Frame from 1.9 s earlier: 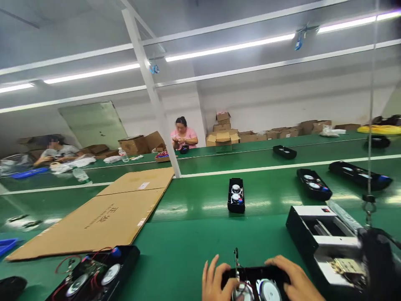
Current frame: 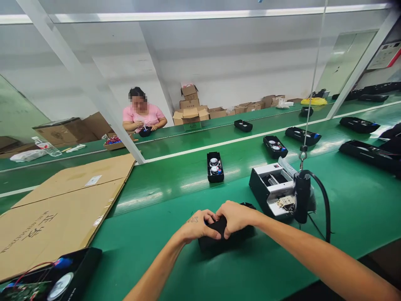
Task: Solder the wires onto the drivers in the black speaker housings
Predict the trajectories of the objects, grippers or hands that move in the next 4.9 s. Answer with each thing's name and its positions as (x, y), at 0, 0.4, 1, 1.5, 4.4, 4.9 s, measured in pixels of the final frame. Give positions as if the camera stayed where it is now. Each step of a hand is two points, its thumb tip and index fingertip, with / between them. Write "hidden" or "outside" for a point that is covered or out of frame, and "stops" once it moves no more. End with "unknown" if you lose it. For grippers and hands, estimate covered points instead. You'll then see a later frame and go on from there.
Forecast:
black speaker housing: (227, 229) (227, 228) (227, 229) (227, 229) (234, 237) (231, 237)
black electric screwdriver: (303, 197) (303, 197) (303, 197) (303, 197) (241, 239) (328, 205)
left hand: (220, 238)/(211, 231) (221, 240)/(211, 232) (221, 241)/(211, 232) (221, 243)/(210, 233) (226, 250)/(232, 236) unknown
right hand: (226, 241)/(221, 228) (228, 241)/(223, 229) (225, 241)/(223, 230) (224, 245)/(227, 229) (221, 251)/(226, 238) (286, 202)/(293, 195)

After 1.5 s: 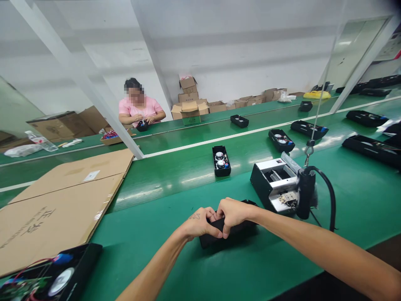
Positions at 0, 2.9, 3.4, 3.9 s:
black speaker housing: (228, 225) (234, 233) (231, 233) (228, 234)
black electric screwdriver: (305, 193) (244, 237) (338, 204) (324, 181)
left hand: (222, 239)/(211, 229) (226, 245)/(233, 232) unknown
right hand: (225, 241)/(227, 225) (222, 249)/(228, 235) (291, 200)/(298, 192) (294, 183)/(300, 178)

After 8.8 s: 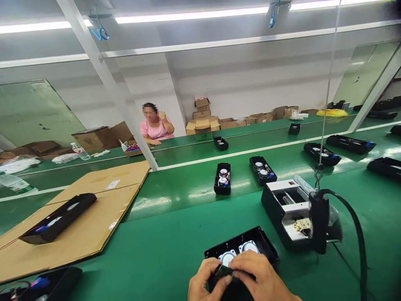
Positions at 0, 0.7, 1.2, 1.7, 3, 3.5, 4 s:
black speaker housing: (241, 259) (242, 262) (245, 249) (239, 248) (243, 253) (240, 257) (247, 255)
black electric screwdriver: (319, 222) (319, 222) (319, 222) (319, 222) (319, 222) (332, 227) (334, 209)
left hand: (227, 278)/(223, 274) (225, 295)/(233, 285) (231, 279)/(229, 269) (229, 265)/(222, 256) (228, 283)/(227, 275) (222, 279)/(228, 278) (235, 278)/(239, 276)
right hand: (235, 272)/(229, 274) (254, 280)/(248, 288) (242, 276)/(232, 261) (237, 268)/(232, 255) (271, 235)/(270, 225) (316, 225)/(319, 219) (306, 212)/(311, 208)

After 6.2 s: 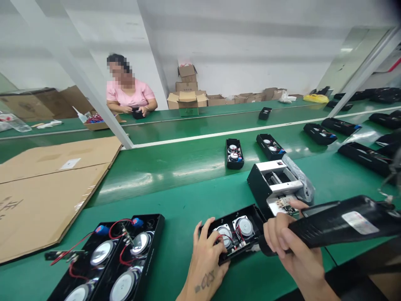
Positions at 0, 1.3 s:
black electric screwdriver: (326, 226) (329, 243)
left hand: (225, 258)/(224, 255) (257, 244)/(242, 236)
right hand: (285, 227)/(297, 203) (314, 224)/(311, 205)

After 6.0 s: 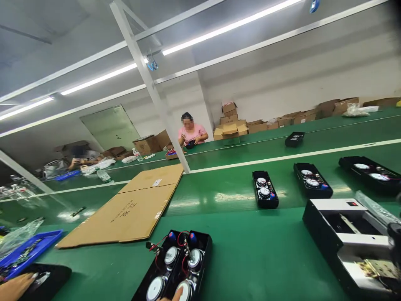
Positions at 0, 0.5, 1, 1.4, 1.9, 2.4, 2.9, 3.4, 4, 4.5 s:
black speaker housing: hidden hidden (246, 280) (280, 274) (280, 276) (282, 275) (280, 272) (280, 270) (281, 270) (279, 273)

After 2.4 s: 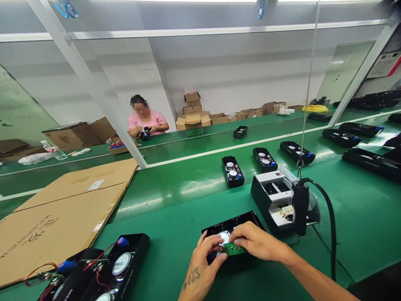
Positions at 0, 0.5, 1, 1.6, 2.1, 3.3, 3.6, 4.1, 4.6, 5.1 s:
left hand: (224, 256)/(225, 244) (225, 256)/(225, 243) (228, 250)/(227, 240) (231, 245)/(229, 241) (222, 249)/(217, 238) (225, 257)/(223, 249) (228, 253)/(220, 238) stops
right hand: (236, 242)/(229, 247) (238, 245)/(230, 246) (238, 244)/(231, 245) (238, 244)/(233, 246) (237, 239)/(230, 238) (238, 257)/(229, 248) (235, 249)/(229, 238) (236, 251)/(234, 240) (231, 256)/(232, 243) (233, 255)/(230, 243)

